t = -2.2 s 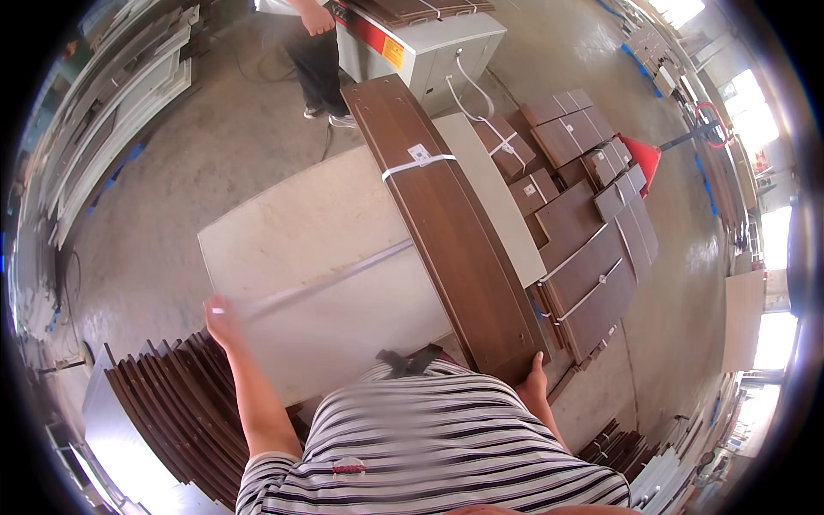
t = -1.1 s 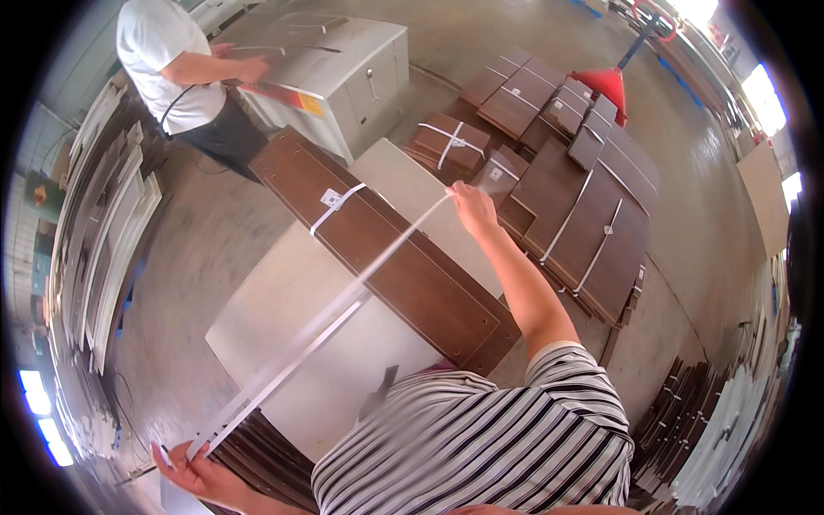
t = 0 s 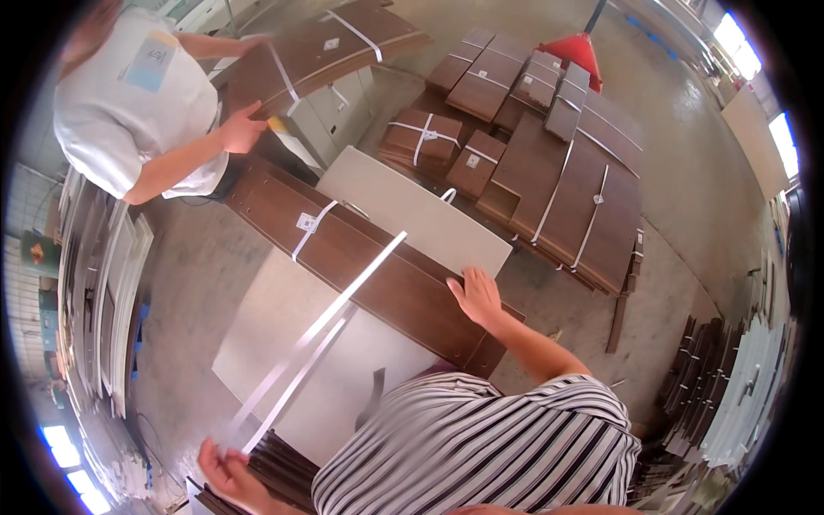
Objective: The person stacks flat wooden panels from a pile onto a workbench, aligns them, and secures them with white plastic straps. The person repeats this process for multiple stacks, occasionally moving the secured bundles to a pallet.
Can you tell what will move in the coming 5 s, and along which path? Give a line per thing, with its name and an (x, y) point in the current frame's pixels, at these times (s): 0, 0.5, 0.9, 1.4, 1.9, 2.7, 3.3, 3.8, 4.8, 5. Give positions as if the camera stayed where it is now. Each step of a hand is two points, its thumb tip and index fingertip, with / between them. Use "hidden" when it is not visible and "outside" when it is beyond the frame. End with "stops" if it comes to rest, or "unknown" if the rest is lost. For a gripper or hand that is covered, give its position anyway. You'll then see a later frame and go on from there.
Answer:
narrow bundle of brown wooden panels: (360, 260) (360, 260) (360, 260) (360, 260) (360, 260) (360, 260) (360, 260) (360, 260) (443, 302) (468, 300)
white plastic strap: (328, 313) (378, 288) (375, 275) (375, 275) (375, 275) (375, 275) (375, 275) (375, 275) (451, 304) (483, 302)
left hand: (227, 456)/(208, 437) (339, 354)/(332, 331) (321, 366)/(315, 340) unknown
right hand: (451, 279)/(464, 269) (471, 292)/(490, 293) (476, 289)/(490, 293) (475, 292)/(490, 297) (472, 287)/(485, 293) (473, 287)/(485, 291) unknown

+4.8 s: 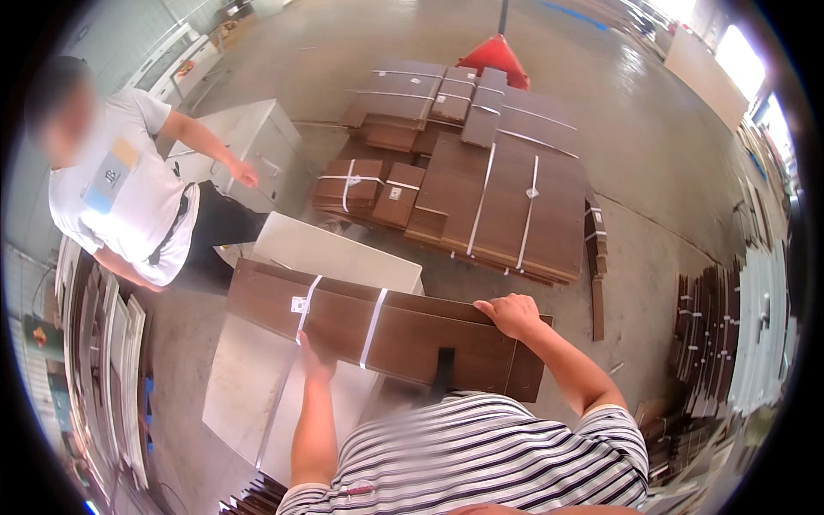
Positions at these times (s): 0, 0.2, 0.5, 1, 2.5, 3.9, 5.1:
narrow bundle of brown wooden panels: (377, 330) (394, 320) (404, 294) (420, 195) (432, 164) hidden hidden
white plastic strap: (373, 328) (395, 320) (414, 295) (444, 197) (438, 163) hidden hidden
left hand: (298, 334)/(319, 324) (322, 331)/(337, 322) (334, 309)/(345, 300) (382, 192)/(387, 194) (402, 171)/(402, 176) unknown
right hand: (479, 306)/(498, 320) (503, 284)/(522, 296) (528, 262)/(545, 274) (533, 196)/(545, 213) (484, 180)/(491, 153) (447, 315)/(448, 310) (386, 420)/(383, 416)

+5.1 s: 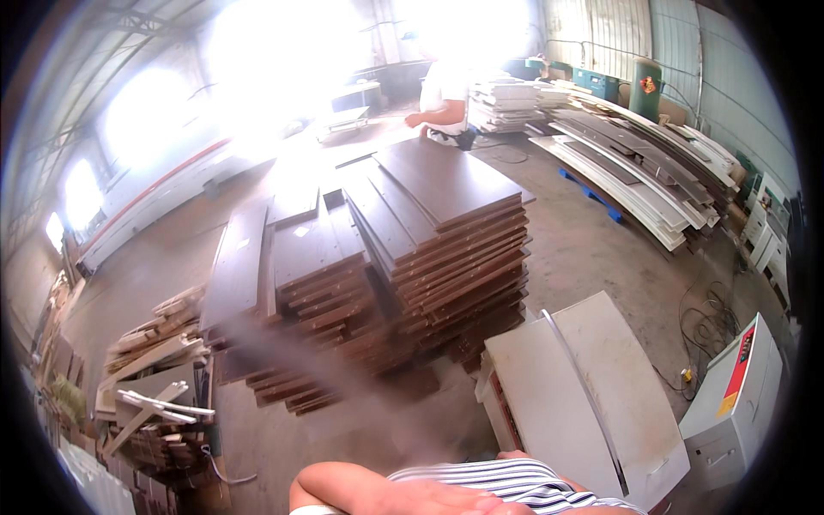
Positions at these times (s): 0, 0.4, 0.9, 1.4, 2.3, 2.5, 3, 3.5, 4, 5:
white plastic strap: (566, 348) (566, 348) (566, 348) (558, 335) (619, 337) (618, 342) (576, 388) (567, 418) (559, 456) outside
left hand: (396, 499)/(413, 497) (337, 320)/(336, 302) (343, 386)/(341, 375) (365, 398)/(365, 396) (386, 443)/(384, 443) (404, 462)/(400, 458) (402, 487)/(397, 483) outside outside unknown
right hand: (498, 466)/(501, 463) (448, 413)/(452, 412) (411, 369)/(415, 370) (540, 326)/(544, 326) (612, 334)/(615, 330) (612, 343)/(618, 336) (572, 396)/(575, 392) (564, 433)/(571, 428) (553, 478)/(561, 472) outside

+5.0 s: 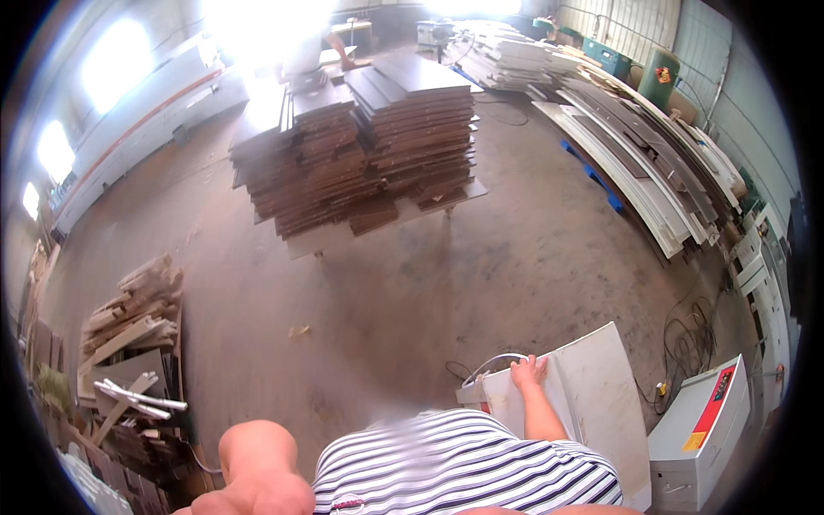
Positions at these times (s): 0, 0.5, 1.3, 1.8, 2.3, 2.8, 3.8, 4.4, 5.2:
wide stack of brown wooden panels: (261, 113) (261, 113) (261, 113) (261, 113) (261, 113) (216, 98) (220, 102) (245, 132) (250, 164)
white plastic strap: (518, 357) (531, 357) (536, 363) (526, 361) (488, 316) stops
right hand: (516, 364)/(526, 359) (530, 365)/(539, 360) (537, 375)/(540, 370) (529, 378)/(539, 364) (489, 369)/(503, 355) (443, 345)/(454, 334) (256, 155)/(257, 158) (271, 176)/(281, 185) (188, 369)/(194, 366)

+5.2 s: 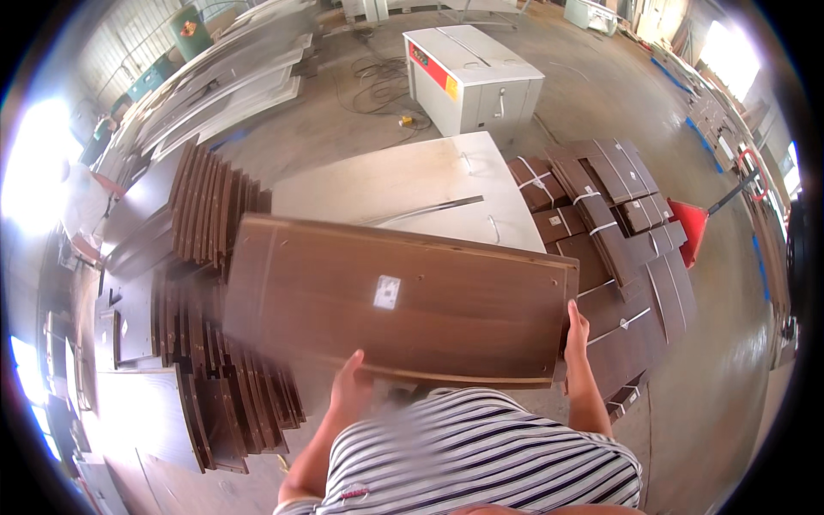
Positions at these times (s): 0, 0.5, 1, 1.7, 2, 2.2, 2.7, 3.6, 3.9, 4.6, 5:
wide stack of brown wooden panels: (399, 299) (464, 271) (443, 245) (452, 240) (449, 238) (440, 218) stops
white plastic strap: (399, 215) hidden hidden (364, 237) (357, 233) (339, 217) (396, 201) (389, 182) (389, 200) (423, 210) (439, 205)
left hand: (360, 358)/(368, 356) (417, 279)/(415, 280) (398, 254)/(392, 253) (346, 247)/(348, 240) (345, 236)/(345, 234) (336, 215)/(336, 213) (388, 167)/(394, 169) (252, 132)/(256, 124) (273, 146)/(276, 142) (357, 223)/(359, 206) (369, 252)/(369, 233)
right hand: (571, 303)/(561, 316) (569, 366)/(557, 371) (514, 357)/(513, 367) (496, 353)/(493, 366) (497, 352)/(494, 371) (510, 335)/(523, 341) (375, 203)/(364, 184) (527, 187)/(520, 187) (501, 197)/(497, 196) (532, 355)/(552, 369) (500, 348)/(490, 348)

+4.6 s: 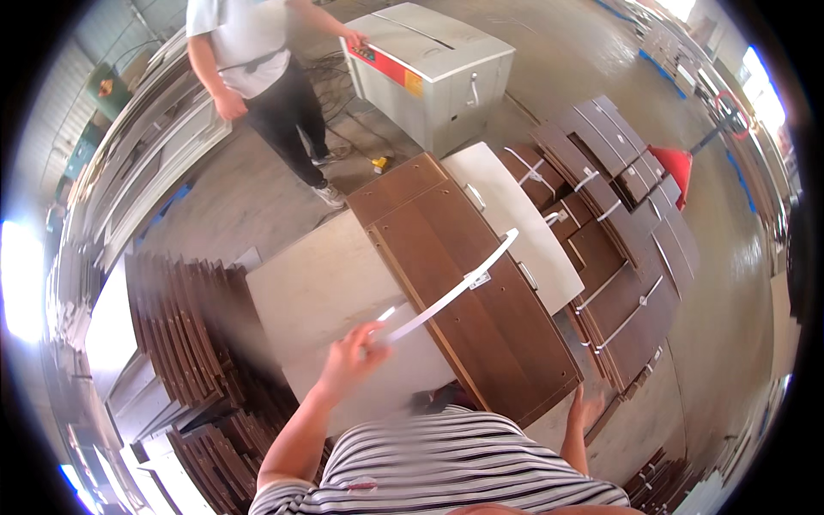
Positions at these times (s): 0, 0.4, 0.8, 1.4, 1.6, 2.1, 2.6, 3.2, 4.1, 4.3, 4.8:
wide stack of brown wooden panels: (461, 283) (461, 283) (461, 283) (461, 283) (461, 283) (467, 267) (451, 252) (433, 237) stops
white plastic strap: (453, 294) (455, 260) (455, 260) (455, 260) (455, 260) (463, 257) (434, 222) (414, 202) stops
white plastic strap: hidden hidden hidden hidden hidden hidden hidden (280, 323) (423, 286) (425, 271) (427, 285)
left hand: (389, 351)/(381, 324) (393, 344)/(385, 320) (360, 381)/(353, 364) (347, 383)/(321, 356) (346, 386)/(319, 359) (321, 374)/(284, 365) (300, 366)/(293, 369) (295, 327)/(287, 312) (258, 354)/(249, 328) (279, 336)/(273, 309) (313, 339)/(311, 317)
right hand: (576, 386)/(595, 390) (546, 390)/(532, 385) (543, 385)/(528, 385) (546, 383)/(538, 380) (548, 382)/(536, 380) (549, 382)/(540, 382) (531, 354)/(522, 356) (477, 317)/(481, 319) (548, 202)/(536, 219) (530, 205)/(524, 223) (508, 244)/(521, 233)

